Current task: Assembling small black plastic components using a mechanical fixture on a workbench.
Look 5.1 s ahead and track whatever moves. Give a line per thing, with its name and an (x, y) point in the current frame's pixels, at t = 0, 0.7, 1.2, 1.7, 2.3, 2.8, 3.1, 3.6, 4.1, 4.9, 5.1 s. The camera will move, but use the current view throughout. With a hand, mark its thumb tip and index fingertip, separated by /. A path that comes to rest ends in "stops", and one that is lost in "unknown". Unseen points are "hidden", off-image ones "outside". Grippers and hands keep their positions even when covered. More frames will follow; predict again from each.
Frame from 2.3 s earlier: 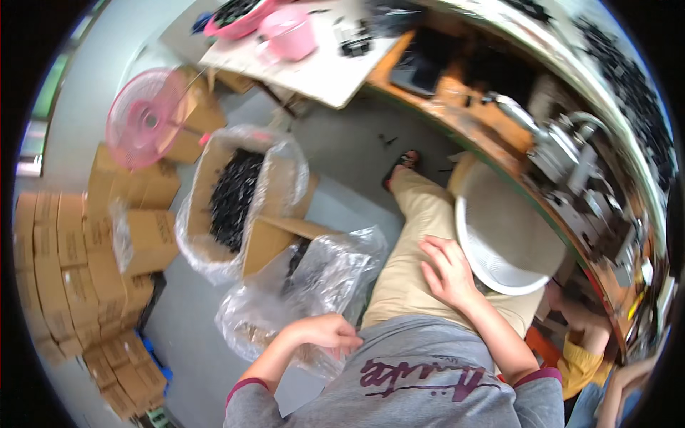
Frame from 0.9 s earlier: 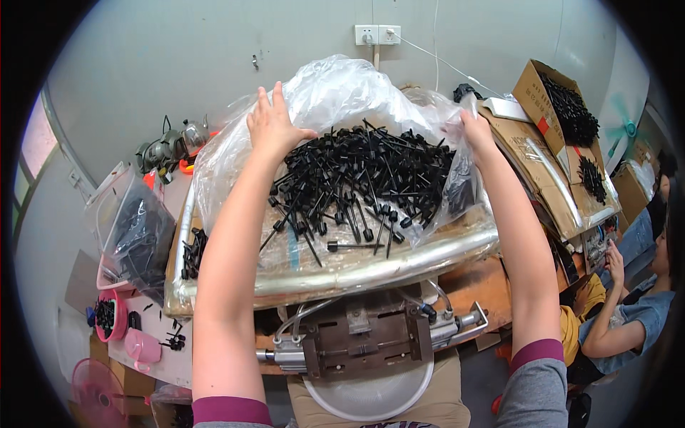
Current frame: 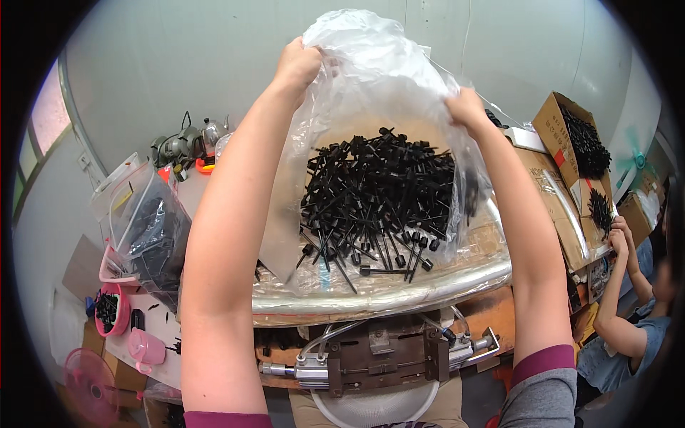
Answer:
large clear plastic bag: (369, 80) (356, 68) (330, 112) (334, 85) (343, 107) (344, 105) (352, 80) (339, 84) (319, 71) (350, 64) (347, 66)
pile of black plastic wands: (377, 193) (377, 193) (390, 202) (390, 228) stops
left hand: (320, 48)/(328, 42) (383, 95)/(384, 66) (391, 96)/(372, 76) (322, 188)/(305, 164) (344, 186)/(341, 149) (333, 174)/(325, 139) (339, 183)/(327, 159) (309, 128)/(301, 109) (282, 110)/(281, 95) (357, 233)/(370, 193) (350, 232)/(346, 175)
right hand: (441, 100)/(447, 102) (379, 64)/(366, 52) (373, 102)/(382, 93) (376, 68)/(381, 64) (367, 166)/(360, 135) (380, 166)/(377, 153) (385, 118)/(381, 104) (372, 119)/(362, 101) (344, 121)/(365, 96) (372, 101)/(374, 98) (371, 85)/(371, 78)

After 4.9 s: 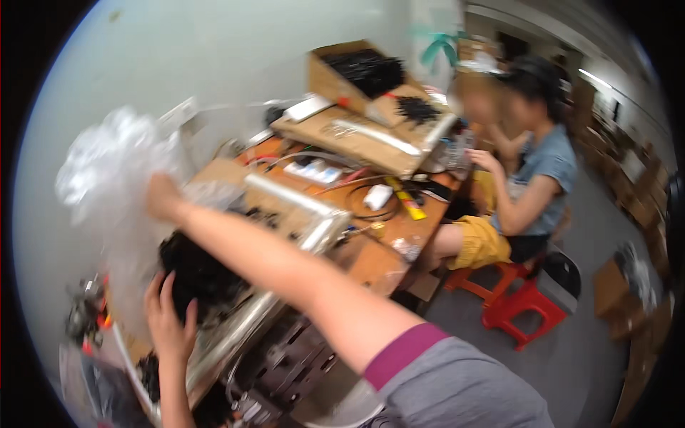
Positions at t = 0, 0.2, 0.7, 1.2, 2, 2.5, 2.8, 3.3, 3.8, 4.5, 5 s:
large clear plastic bag: (118, 193) (114, 201) (118, 212) (123, 224) (141, 202) (126, 188) (142, 159) (87, 183) (82, 385) (328, 416) (346, 422)
left hand: (185, 309)/(167, 281) (184, 311)/(150, 280) (169, 325)/(140, 311) (143, 311)/(138, 306) (113, 324)/(129, 303) (119, 318)/(132, 308) (132, 312)/(117, 309) (99, 293)/(89, 296) (153, 336)/(131, 321) (342, 372)/(327, 358) (359, 384)/(353, 376)
right hand: (146, 207)/(147, 202) (133, 202)/(132, 194) (129, 196)/(128, 192) (130, 206)/(121, 195) (121, 167)/(119, 144) (131, 144)/(132, 114) (141, 134)/(145, 100) (105, 232)/(92, 172) outside/(124, 411) outside/(305, 406) outside/(338, 406)

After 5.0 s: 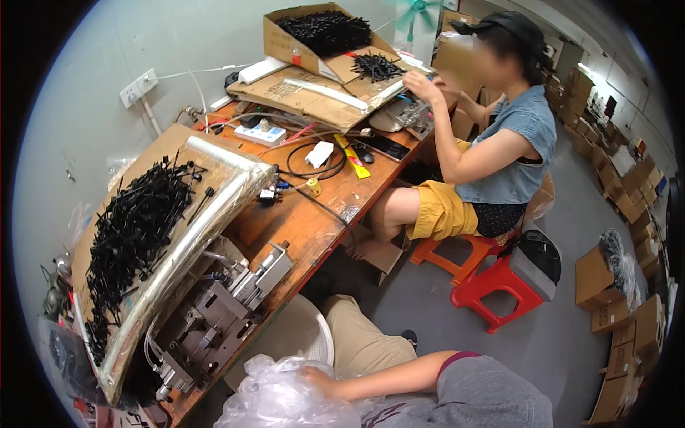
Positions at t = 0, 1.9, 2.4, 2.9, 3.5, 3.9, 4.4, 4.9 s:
large clear plastic bag: (280, 398) (303, 411) (293, 418) (322, 411) (295, 422) (317, 415) (335, 400) (295, 419)
left hand: (290, 357)/(290, 347) (297, 375)/(300, 372) (282, 396)/(285, 392) (306, 412)/(308, 409) (306, 408)/(308, 406) (320, 395)/(321, 393) (321, 389)/(325, 374) outside/(235, 408)
right hand: (301, 412)/(279, 378) outside outside/(303, 418) (281, 387)/(270, 388) outside outside outside (324, 420)/(315, 426)

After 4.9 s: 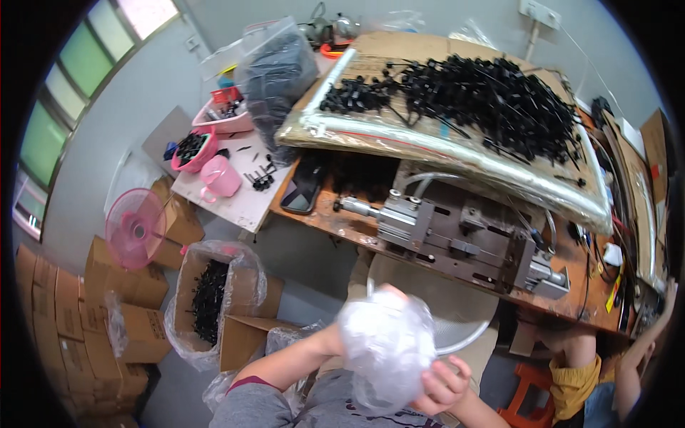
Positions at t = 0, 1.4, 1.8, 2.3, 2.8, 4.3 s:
large clear plastic bag: (385, 348) (216, 99) stops
black plastic wand with cap: hidden hidden hidden hidden (516, 113) (470, 240)
left hand: (378, 336)/(396, 300) (346, 243)/(354, 216) (385, 324)/(393, 315) (407, 350)/(412, 348) (436, 352)/(453, 339) (444, 285)/(458, 273)
right hand: (413, 388)/(412, 388) (428, 367)/(425, 354) (436, 362)/(431, 355) (539, 171)/(542, 153) (522, 129)/(524, 118) (538, 285)/(538, 272)

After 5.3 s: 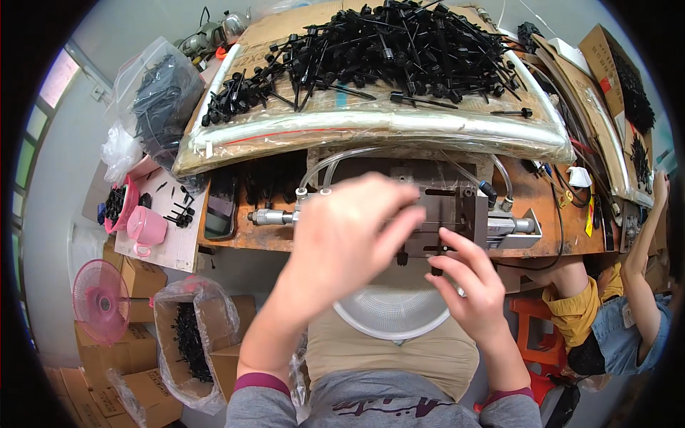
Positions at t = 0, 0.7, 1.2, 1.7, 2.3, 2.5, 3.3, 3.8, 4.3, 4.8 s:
black plastic wand with cap: (439, 255) (402, 217) (404, 219) (444, 260) (428, 312) (423, 320) (417, 340) (420, 321) (206, 167) (90, 49)
black plastic wand with cap: (422, 101) (421, 102) (392, 209) (405, 222) (356, 283) stops
left hand: (409, 214)/(409, 192) (413, 107)/(410, 89) (392, 262)/(397, 232) (398, 269)/(403, 255) (418, 318)/(423, 311) (420, 334)/(425, 322) (408, 347)/(430, 339) (408, 345)/(421, 338) (417, 370)/(413, 368) (81, 56)/(79, 58)
right hand: (434, 276)/(439, 260) (408, 270)/(404, 256) (408, 272)/(408, 258) (432, 294)/(440, 279) (410, 354)/(422, 339) (406, 362)/(420, 348) (433, 312)/(413, 309) (432, 300)/(419, 306) (539, 235)/(526, 240) (486, 290)/(472, 299)

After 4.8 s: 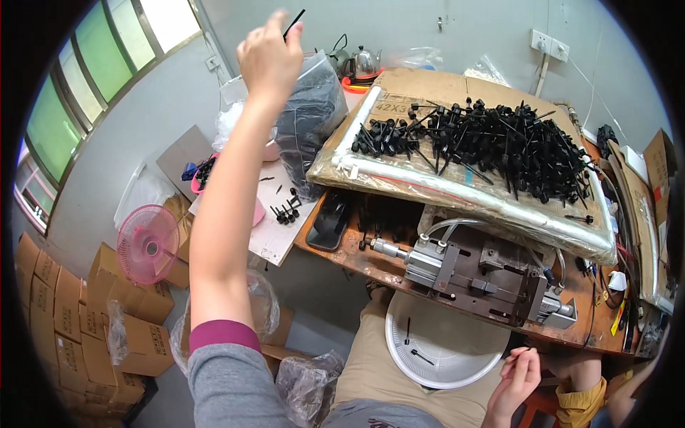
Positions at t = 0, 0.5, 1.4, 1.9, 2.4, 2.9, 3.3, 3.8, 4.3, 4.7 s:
black plastic wand with cap: hidden (365, 142) (450, 182) (497, 357) (500, 358) (487, 365) (467, 359) (487, 348) stops
left hand: (283, 25)/(277, 25) (376, 146)/(371, 132) (439, 195)/(445, 175) (478, 377)/(493, 362) (477, 375)/(490, 366) (463, 386)/(476, 372) (444, 384)/(453, 365) (467, 378)/(477, 360) (466, 375)/(476, 361) (465, 373)/(473, 360)
right hand: (528, 351)/(515, 357) (511, 358)/(510, 349) (491, 364)/(494, 357) (530, 338)/(521, 332) (536, 331)/(523, 329) (525, 339)/(515, 336) (516, 331)/(506, 328) (522, 318)/(509, 317) (521, 317)/(507, 321) (517, 320)/(503, 323)

